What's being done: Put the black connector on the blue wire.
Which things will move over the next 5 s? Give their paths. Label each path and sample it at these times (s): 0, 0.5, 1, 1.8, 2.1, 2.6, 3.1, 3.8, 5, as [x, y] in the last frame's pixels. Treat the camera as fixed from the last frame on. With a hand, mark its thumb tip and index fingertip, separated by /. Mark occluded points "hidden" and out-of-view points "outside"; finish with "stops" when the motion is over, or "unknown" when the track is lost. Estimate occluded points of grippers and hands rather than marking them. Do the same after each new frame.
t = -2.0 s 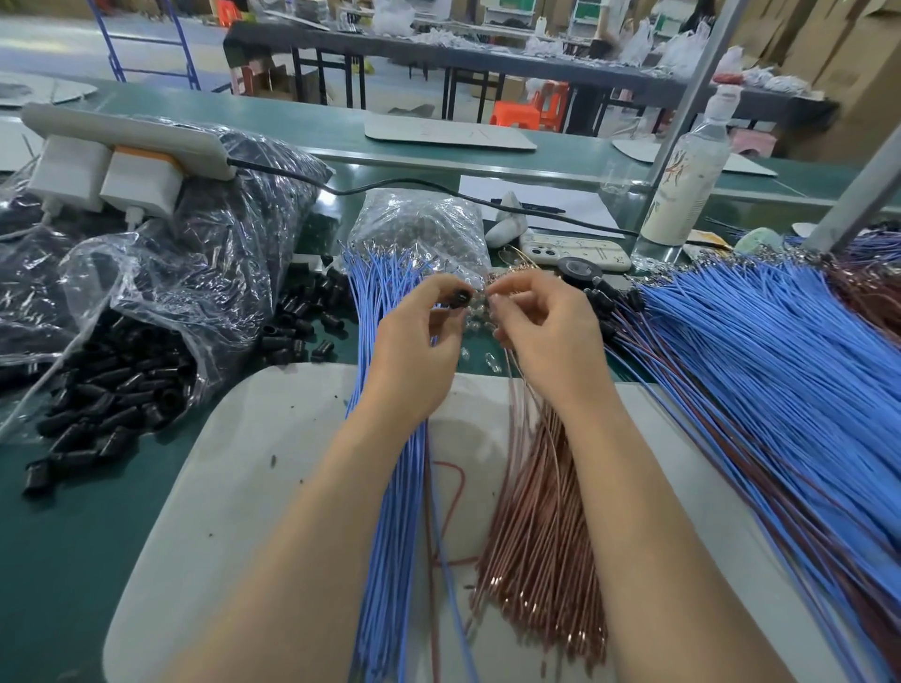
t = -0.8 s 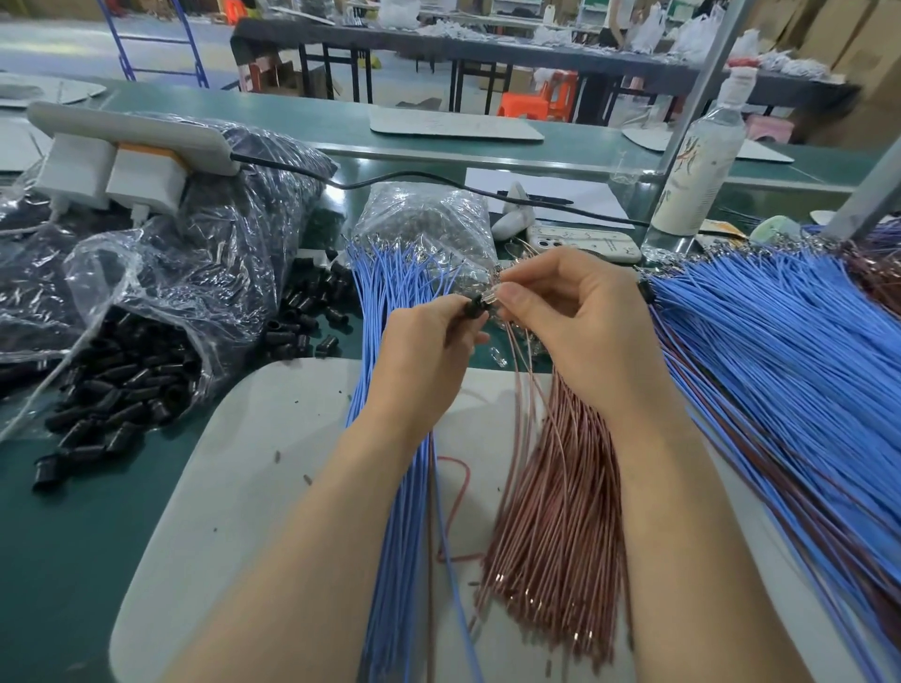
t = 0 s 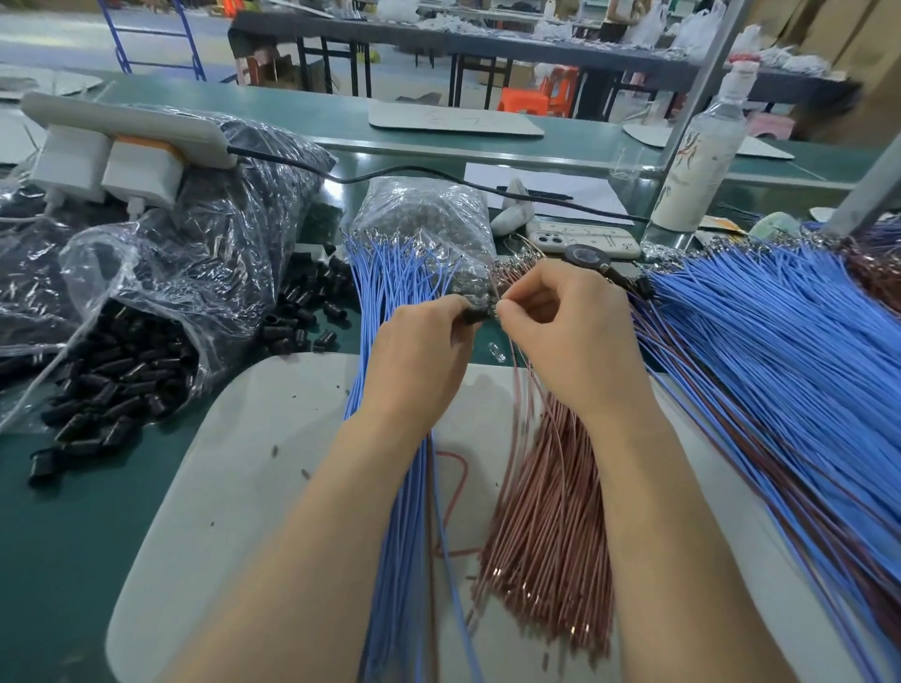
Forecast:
black connector: [473, 314] [477, 307] [477, 304] [499, 307] [496, 312] [478, 301] [482, 298] [473, 305] [429, 284]
blue and brown wire pair: [432, 493] [432, 495] [432, 490] [434, 489] [432, 490] [434, 491] [431, 498] [432, 493] [443, 478]
small clear cap: [493, 308] [517, 293] [489, 306] hidden hidden hidden hidden [496, 299] hidden
left hand: [471, 311]/[470, 322] [481, 318]/[488, 308] [480, 318]/[487, 309] [495, 324]/[512, 303] [491, 326]/[513, 303] [476, 319]/[478, 297] [488, 321]/[487, 305] [472, 316]/[474, 324] [447, 271]/[453, 288]
right hand: [505, 299]/[503, 304] [534, 287]/[526, 284] [480, 310]/[481, 300] [497, 323]/[482, 319] [497, 327]/[482, 322] [474, 297]/[489, 310] [478, 289]/[497, 299] [511, 290]/[510, 269] [509, 339]/[488, 328]

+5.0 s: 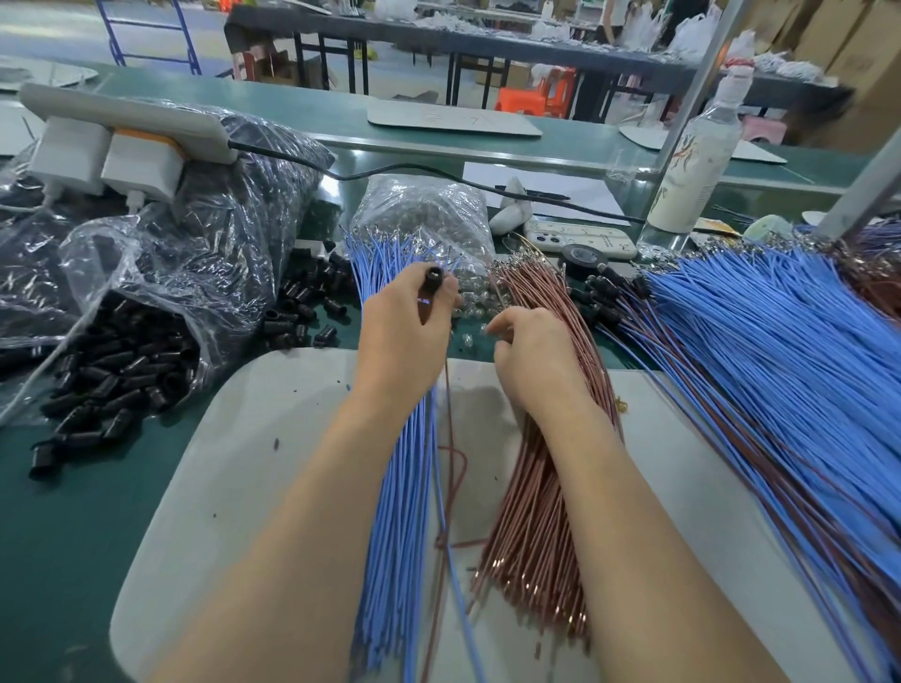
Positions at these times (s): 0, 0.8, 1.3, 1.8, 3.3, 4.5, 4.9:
black connector: [431, 280] [467, 281] [477, 288] [480, 290] [494, 300] [497, 303] [496, 294]
left hand: [449, 268]/[454, 285] [466, 295]/[469, 280] [481, 299]/[485, 287] [481, 302]/[486, 293] [492, 316]/[503, 298] [497, 322]/[502, 303] [497, 311]/[504, 293]
right hand: [508, 336]/[487, 326] [514, 280]/[501, 270] [504, 279]/[497, 261] [510, 302]/[494, 285] [487, 318]/[486, 322] [484, 316]/[472, 320] [483, 317]/[474, 300]

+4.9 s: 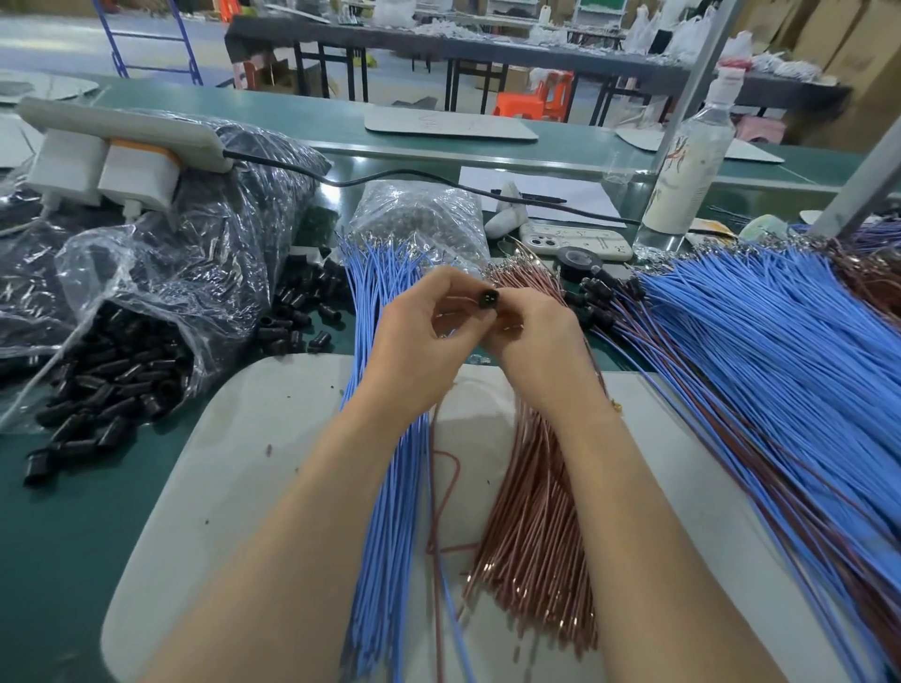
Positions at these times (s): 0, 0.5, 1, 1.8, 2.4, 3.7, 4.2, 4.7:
black connector: [487, 299] [497, 305] [470, 305] [472, 299] [471, 309] [480, 308] [474, 111] hidden
blue and brown wire pair: [432, 486] [433, 487] [433, 488] [434, 492] [433, 492] [434, 490] [470, 390] [735, 408]
small clear cap: hidden hidden [498, 294] [490, 297] [483, 301] [486, 296] [477, 93] hidden
left hand: [488, 316]/[494, 298] [494, 324]/[506, 305] [470, 317]/[482, 305] [465, 318]/[482, 308] [463, 319]/[476, 314] [480, 322]/[494, 310] [480, 130]/[485, 124] [672, 243]/[672, 251]
right hand: [475, 322]/[467, 305] [482, 323]/[469, 316] [509, 289]/[498, 277] [452, 300]/[472, 299] [490, 306]/[489, 294] [496, 297]/[488, 290] [491, 231]/[431, 239] [773, 370]/[769, 378]

